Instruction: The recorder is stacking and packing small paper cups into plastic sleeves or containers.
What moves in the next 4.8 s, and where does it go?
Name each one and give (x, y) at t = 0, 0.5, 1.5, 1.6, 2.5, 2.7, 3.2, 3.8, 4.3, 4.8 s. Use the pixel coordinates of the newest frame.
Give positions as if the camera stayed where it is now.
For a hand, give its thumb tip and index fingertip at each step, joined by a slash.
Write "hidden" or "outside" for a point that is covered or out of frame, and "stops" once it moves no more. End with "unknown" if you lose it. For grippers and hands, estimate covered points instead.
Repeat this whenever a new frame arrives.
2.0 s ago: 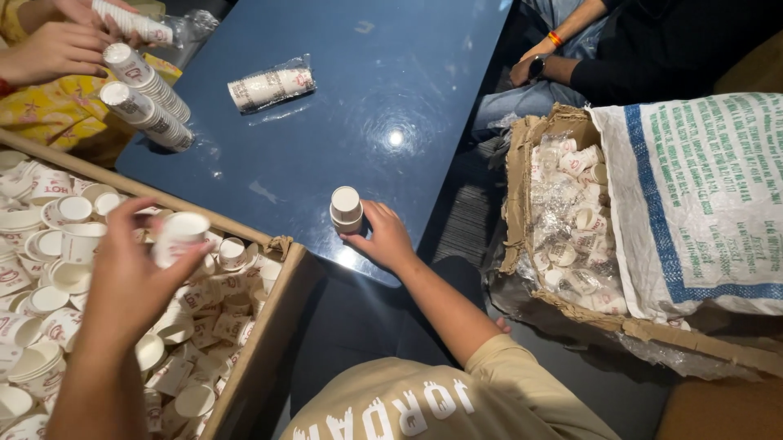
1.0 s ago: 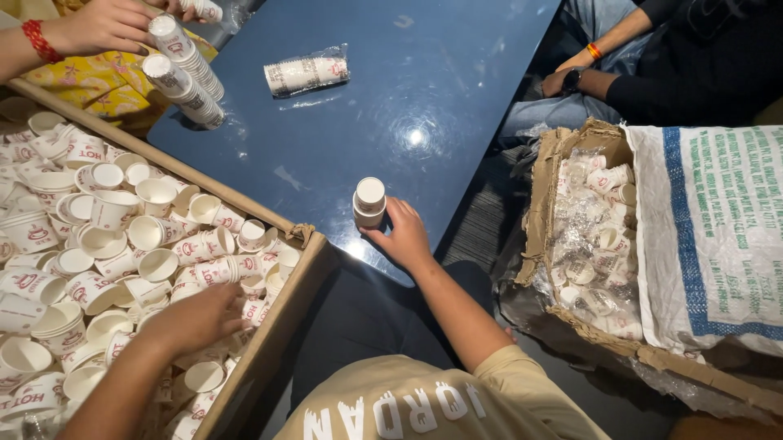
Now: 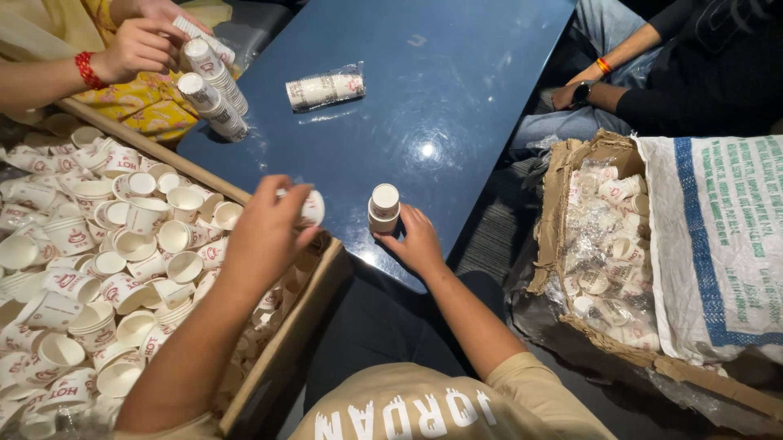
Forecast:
clear plastic sleeve: hidden hidden hidden hidden hidden hidden hidden (573, 239) (416, 139) (476, 143)
white paper cup: (307, 208) (338, 202) (393, 193) (393, 193) hidden hidden hidden hidden hidden hidden
white paper cup: hidden (340, 169) (348, 151) (359, 161) (392, 188) hidden hidden hidden hidden hidden
left hand: (313, 229)/(307, 189) (421, 218)/(411, 169) (351, 166)/(340, 136) (356, 163)/(353, 139) (409, 213)/(405, 186) (409, 223)/(406, 191) (403, 231)/(382, 154) (463, 242)/(466, 194) (412, 216)/(416, 193) (401, 197)/(399, 181)
right hand: (374, 236)/(387, 207) (383, 231)/(393, 214) (380, 229)/(397, 204) (382, 230)/(397, 206) (394, 227)/(408, 195) (495, 227)/(508, 200) (624, 242)/(628, 238) (582, 237)/(587, 207) (463, 212)/(445, 196) (441, 209)/(455, 190)

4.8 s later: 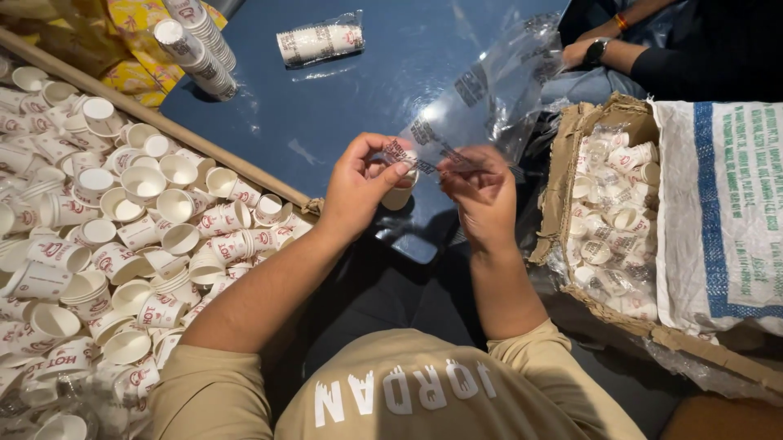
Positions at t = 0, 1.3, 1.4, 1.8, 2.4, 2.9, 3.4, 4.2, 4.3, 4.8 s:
tall stack of paper cups: (398, 187) (398, 187) (398, 187) (398, 187) (410, 181) (407, 173) (396, 161) (455, 180) (451, 174) (422, 234)
clear plastic sleeve: (483, 104) (416, 153) (407, 157) (396, 182) (414, 180) (411, 172) (396, 161) (452, 176) (449, 172) (420, 228)
left hand: (403, 163)/(400, 147) (379, 194)/(377, 190) (367, 210)/(371, 208) (367, 215)/(368, 219) (378, 209)/(376, 188) (411, 210)/(402, 160) (395, 169)/(343, 128) (433, 249)/(428, 231) (435, 247)/(429, 228) (410, 171)/(421, 175)
right hand: (445, 176)/(459, 156) (422, 191)/(423, 183) (417, 198)/(418, 187) (416, 199)/(415, 191) (386, 205)/(410, 169) (384, 213)/(394, 179) (442, 203)/(438, 179) (475, 153)/(483, 139) (468, 163)/(481, 136) (474, 162)/(488, 127)

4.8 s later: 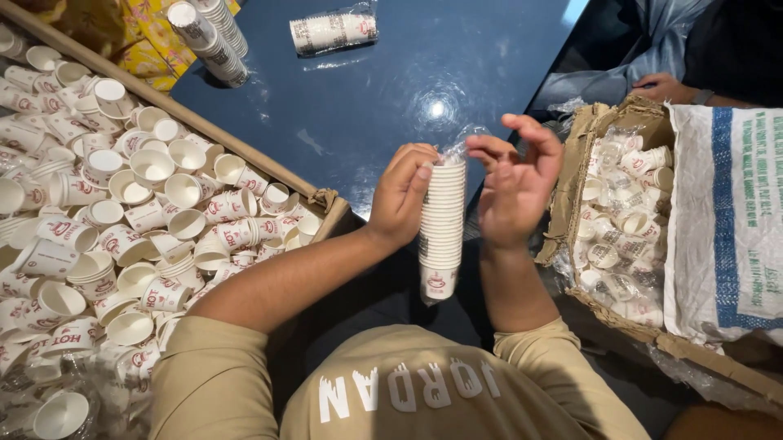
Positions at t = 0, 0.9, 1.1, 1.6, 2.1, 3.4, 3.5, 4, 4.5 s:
tall stack of paper cups: (442, 230) (438, 243) (427, 201) (478, 90) (446, 70) (428, 76) stops
clear plastic sleeve: (443, 222) (439, 243) (432, 202) (484, 90) (448, 67) (431, 73) stops
white paper cup: hidden hidden hidden hidden hidden (308, 193) (314, 186) (394, 160) hidden
left hand: (430, 166)/(440, 172) (441, 173)/(436, 160) (402, 137)/(403, 128) (376, 130)/(382, 128) (394, 133)/(389, 127) (329, 197)/(293, 145) (335, 196)/(294, 138) (317, 190)/(310, 181) (339, 189)/(333, 178)
right hand: (496, 160)/(512, 125) (450, 154)/(450, 139) (445, 172)/(445, 147) (437, 104)/(469, 86) (419, 113)/(451, 83) (324, 210)/(311, 172) (322, 201)/(317, 165) (390, 175)/(408, 137) (377, 163)/(386, 113)

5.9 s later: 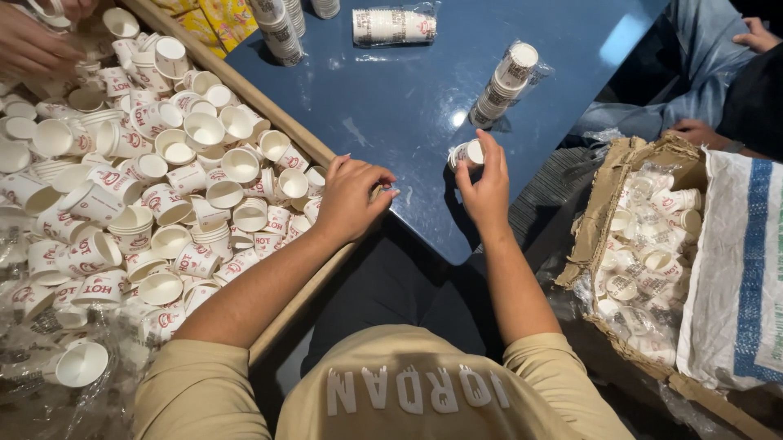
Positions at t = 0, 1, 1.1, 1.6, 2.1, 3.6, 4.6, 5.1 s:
white paper cup: (461, 159) (426, 184) stops
white paper cup: (469, 154) (424, 169) (424, 169) (424, 169) (424, 169) hidden hidden hidden
white paper cup: hidden hidden hidden (293, 167) (441, 156) (458, 140) (438, 187) (438, 187)
left hand: (396, 191)/(389, 183) (367, 191)/(362, 168) (329, 186)/(321, 162) (304, 181)/(291, 182) (417, 179)/(408, 144) (446, 166)/(449, 103) (331, 181)/(326, 159) (302, 176)/(304, 170)
right hand: (462, 165)/(478, 133) (421, 186)/(446, 142) (412, 194)/(437, 147) (416, 188)/(445, 143) (436, 162)/(463, 137) (432, 174)/(438, 137) (400, 203)/(434, 158) (421, 195)/(464, 162)

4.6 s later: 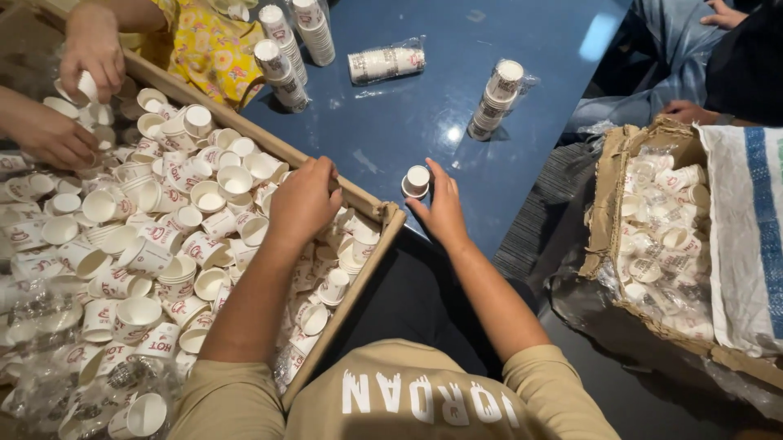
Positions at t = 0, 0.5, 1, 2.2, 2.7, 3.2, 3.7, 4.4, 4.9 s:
white paper cup: hidden hidden hidden hidden hidden (334, 204) (427, 173) (448, 185) (450, 181)
left hand: (340, 190)/(333, 170) (313, 191)/(314, 186) (322, 191)/(302, 174) (341, 182)/(318, 180) (330, 205)/(328, 195) (332, 223)/(328, 194) (412, 190)/(422, 157) (439, 195)/(448, 152) (360, 240)/(349, 219)
right hand: (405, 205)/(432, 159) (425, 197)/(461, 160) (424, 198)/(448, 165) (423, 204)/(445, 171) (421, 205)/(441, 171) (423, 205)/(441, 171) (421, 206)/(454, 161) (434, 198)/(445, 170) (425, 195)/(465, 166)

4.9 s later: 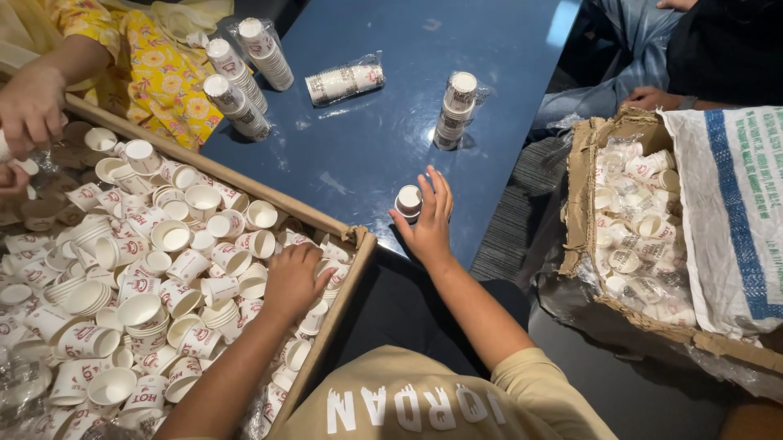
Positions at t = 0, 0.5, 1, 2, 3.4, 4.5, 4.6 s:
white paper cup: hidden hidden (321, 267) (437, 183) (406, 199) hidden hidden
white paper cup: hidden hidden hidden (300, 235) (317, 249) (410, 199) (410, 198)
white paper cup: hidden hidden hidden (309, 268) hidden (330, 262) (334, 265)
left hand: (331, 269)/(318, 249) (332, 293)/(322, 252) (329, 279)/(321, 250) (280, 232)/(306, 221) (308, 257)/(308, 232) (341, 270)/(324, 244) (328, 268)/(316, 238)
right hand: (388, 213)/(421, 179) (349, 258)/(352, 230) (338, 276)/(327, 256) (433, 202)/(458, 169) (394, 224)/(402, 186) (402, 215)/(406, 195) (397, 225)/(411, 193)

